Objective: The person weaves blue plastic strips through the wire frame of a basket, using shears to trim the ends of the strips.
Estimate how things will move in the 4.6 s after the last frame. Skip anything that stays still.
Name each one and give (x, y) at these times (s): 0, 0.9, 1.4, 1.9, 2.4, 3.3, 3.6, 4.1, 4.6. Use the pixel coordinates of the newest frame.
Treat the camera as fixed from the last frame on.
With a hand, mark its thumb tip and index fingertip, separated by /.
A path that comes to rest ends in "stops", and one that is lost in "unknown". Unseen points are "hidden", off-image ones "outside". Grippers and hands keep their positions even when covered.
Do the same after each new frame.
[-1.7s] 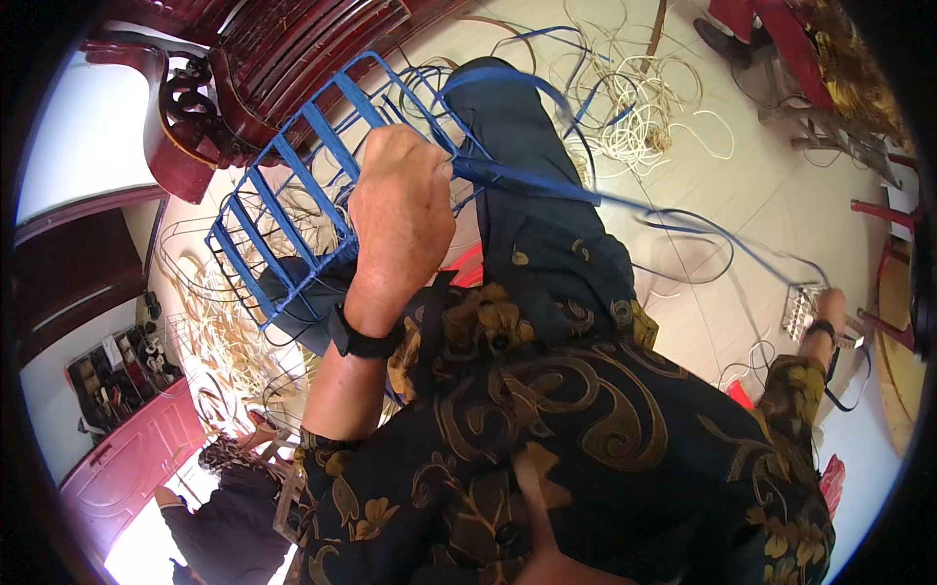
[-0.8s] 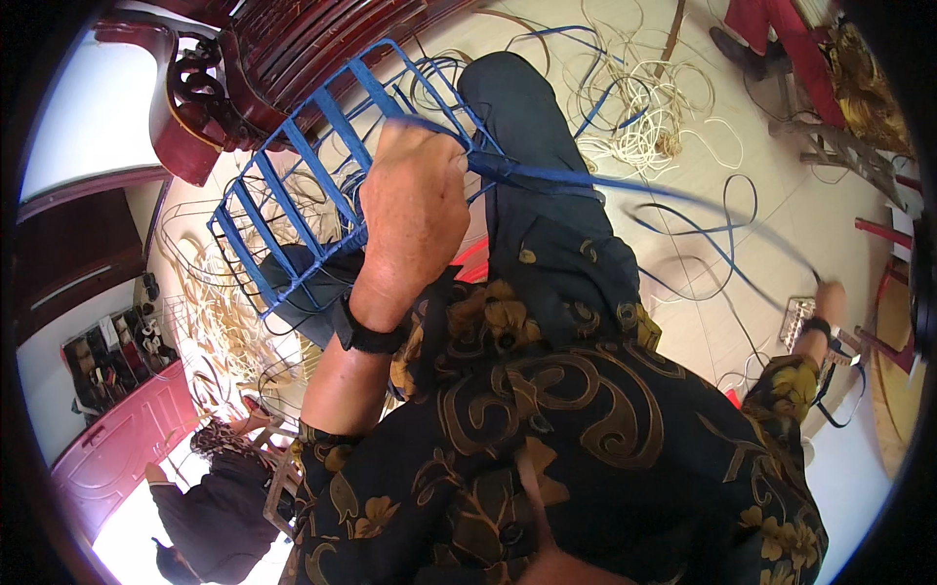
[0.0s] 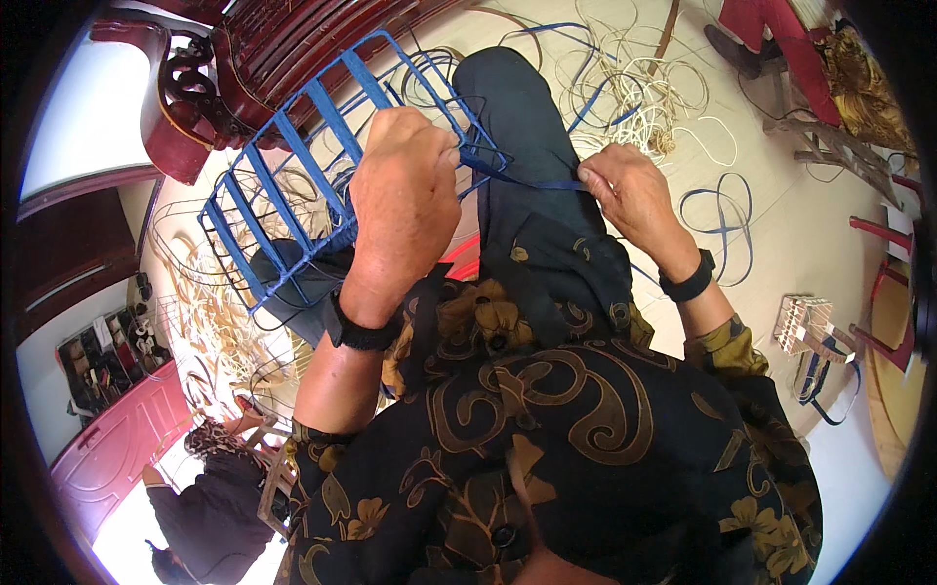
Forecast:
long blue plastic strip: (545, 184) (486, 159) (470, 134) (537, 131) (412, 88) (476, 42) (467, 59) (488, 102) (501, 104)
left hand: (447, 152)/(444, 154) (437, 165)/(446, 150) (449, 163)/(446, 153) (444, 156)/(459, 138) (444, 153)/(455, 136) (445, 155)/(449, 142) (442, 155)/(441, 155) stops
right hand: (585, 173)/(588, 168) (505, 161)/(510, 183) (483, 102)/(487, 132) (446, 64)/(466, 84) (370, 54)/(394, 41) (501, 181)/(494, 167) (471, 216)/(464, 151) (482, 183)/(492, 196) (511, 162)/(537, 165)

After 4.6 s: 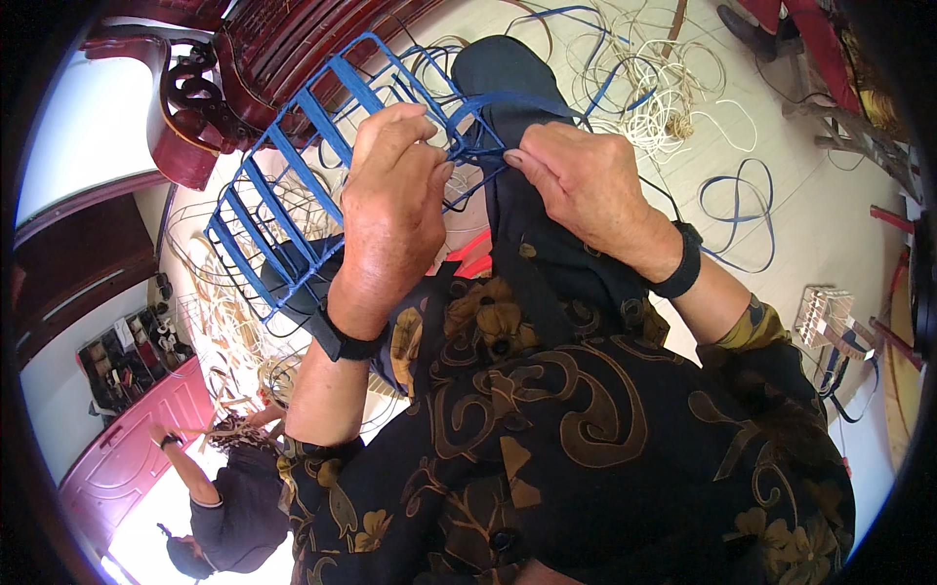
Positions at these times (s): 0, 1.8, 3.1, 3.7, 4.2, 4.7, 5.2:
long blue plastic strip: (498, 99) (613, 209) (542, 173) (591, 196) (512, 165) (604, 187) (501, 166)
right hand: (513, 160)/(541, 162) (792, 328)/(794, 322) (614, 164)/(605, 148) (699, 264)/(709, 257) (549, 189)/(545, 181) (778, 254)/(782, 252) (530, 164)/(529, 181)

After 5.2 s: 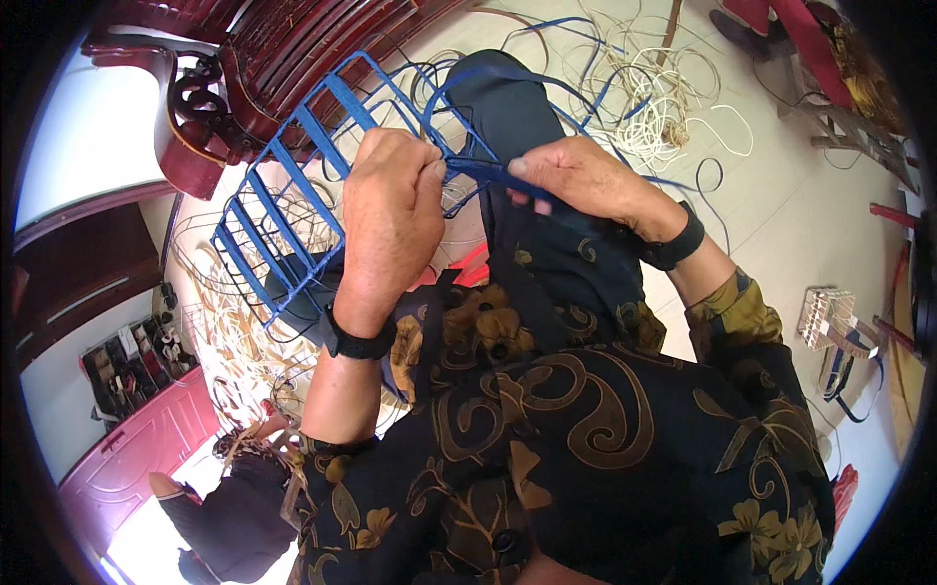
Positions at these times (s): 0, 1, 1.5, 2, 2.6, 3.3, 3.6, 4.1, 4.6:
blue wire basket frame: (337, 190) (339, 191) (331, 192) (335, 193) (334, 190) (320, 202) (325, 200) (332, 205) (340, 207)
long blue plastic strip: (495, 174) (540, 186) (539, 186) (530, 186) (472, 168) (482, 161) (490, 159) (501, 161) (512, 178)
left hand: (436, 165)/(432, 165) (438, 164)/(438, 164) (435, 162)/(431, 161) (438, 161)/(436, 166) (436, 179)/(440, 164) (477, 233)/(469, 215) (496, 216)/(481, 169) (505, 197)/(514, 161) (517, 224)/(517, 173)
right hand: (523, 172)/(523, 188) (741, 147)/(734, 128) (732, 172)/(733, 174) (701, 134)/(694, 117) (493, 165)/(512, 196) (501, 155)/(513, 173) (507, 154)/(504, 161) (522, 159)/(525, 178) (529, 175)/(524, 190)

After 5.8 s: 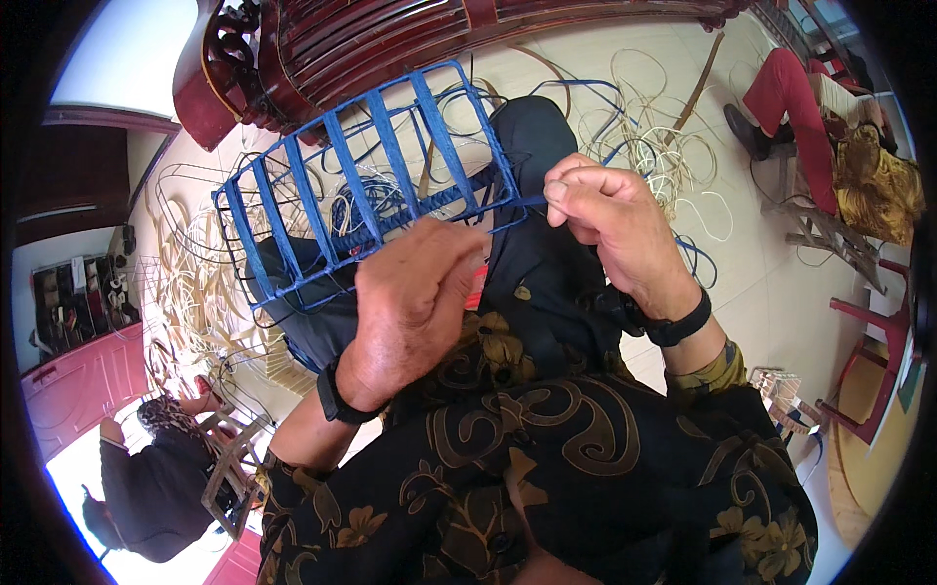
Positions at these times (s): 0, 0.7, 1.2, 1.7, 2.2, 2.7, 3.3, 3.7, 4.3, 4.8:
blue wire basket frame: (369, 187) (374, 179) (384, 180) (389, 180) (390, 174) (385, 175) (354, 196) (359, 199) (376, 183) (429, 183)
long blue plastic strip: (533, 202) (525, 176) (552, 171) (504, 178) (501, 173) (500, 178) (542, 182) (543, 211) (536, 227) (527, 233)
left hand: (471, 258)/(479, 243) (481, 210)/(482, 186) (489, 209)/(492, 195) (485, 210)/(490, 198) (477, 212)/(483, 198) (484, 214)/(488, 198) (513, 214)/(500, 202) (499, 216)/(493, 204) (472, 244)/(471, 232) (500, 248)/(514, 246)
right hand: (553, 190)/(557, 220) (544, 165)/(538, 188) (541, 189)/(541, 165) (510, 163)/(514, 157) (510, 171)/(515, 159) (509, 170)/(513, 160) (556, 162)/(557, 158) (568, 219)/(572, 223) (564, 247)/(570, 265) (558, 260)/(557, 271)

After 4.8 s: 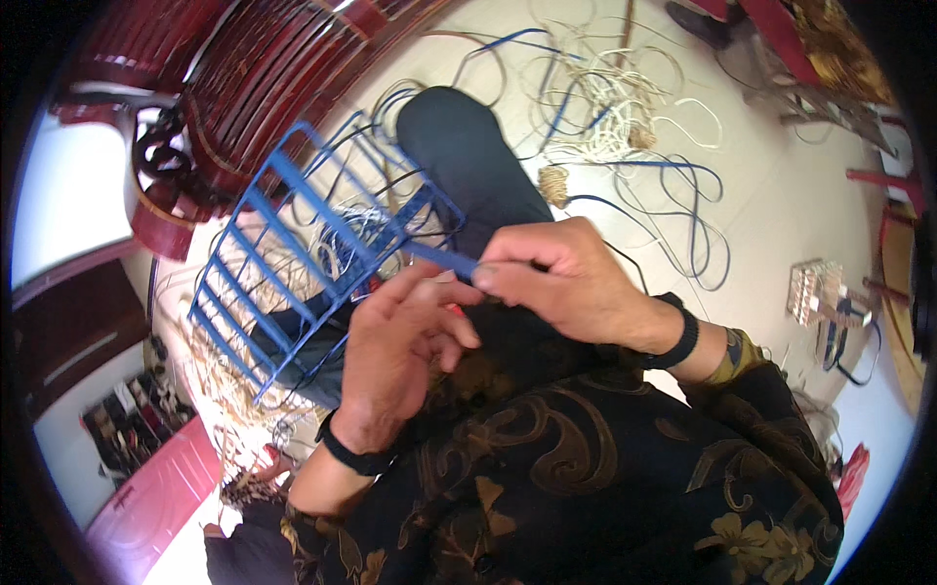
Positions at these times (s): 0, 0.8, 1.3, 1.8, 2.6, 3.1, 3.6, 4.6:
blue wire basket frame: (322, 256) (334, 235) (287, 269) (302, 254) (300, 256) (280, 231) (313, 265) (350, 170)
long blue plastic strip: (442, 259) (454, 283) (498, 273) (525, 217) (487, 190) (412, 219) (427, 206) hidden
left hand: (425, 281)/(448, 267) (396, 252)/(433, 266) (439, 291)/(429, 245) (470, 252)/(452, 238) (468, 223)/(451, 215) (226, 524)/(207, 499) outside/(170, 562) (309, 427)/(312, 424)
right hand: (483, 276)/(492, 283) (504, 311)/(520, 308) (530, 296)/(535, 312) (559, 230)/(582, 249) (492, 188)/(512, 204) (438, 234)/(460, 230) (464, 223)/(478, 226) (393, 186)/(414, 161)

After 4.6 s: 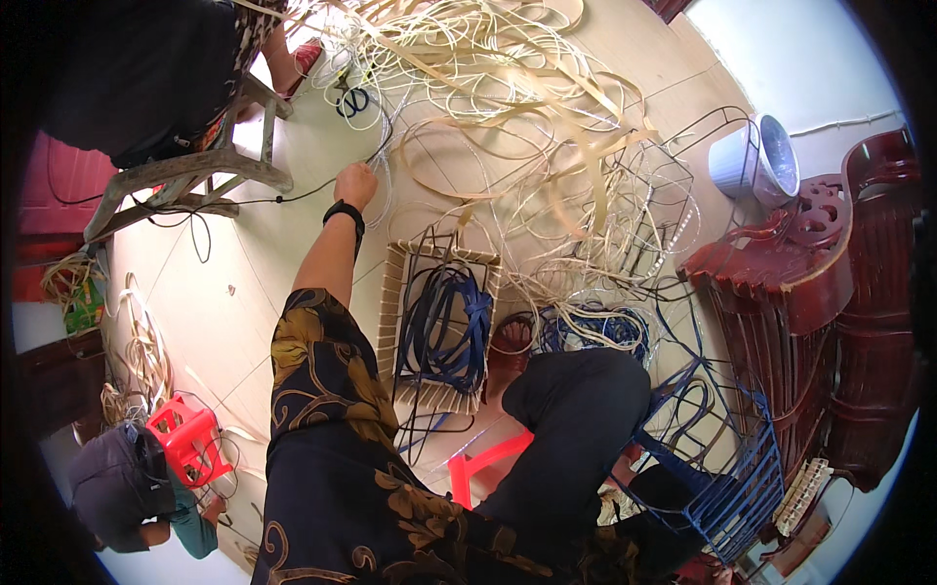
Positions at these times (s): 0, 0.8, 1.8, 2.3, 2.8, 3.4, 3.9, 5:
blue wire basket frame: (717, 468) (735, 479) (723, 438) (747, 441) (748, 452) (751, 451) (734, 445) (697, 427)
blue-handled shears: (351, 97) (351, 97) (351, 97) (351, 97) (351, 97) (351, 100) (375, 128) (340, 145)
left hand: (367, 172)/(368, 174) (410, 197)/(408, 195) (357, 186)/(359, 184) (375, 145)/(372, 137) (367, 137)/(364, 123) (366, 134)/(361, 108) (384, 151)/(381, 141) (321, 188)/(319, 177)
right hand: (711, 550)/(708, 537) (733, 549)/(723, 534) (733, 525)/(728, 521) (737, 534)/(734, 531) (739, 538)/(735, 537) (743, 534)/(736, 536) (745, 526)/(734, 529) (735, 531)/(723, 532)

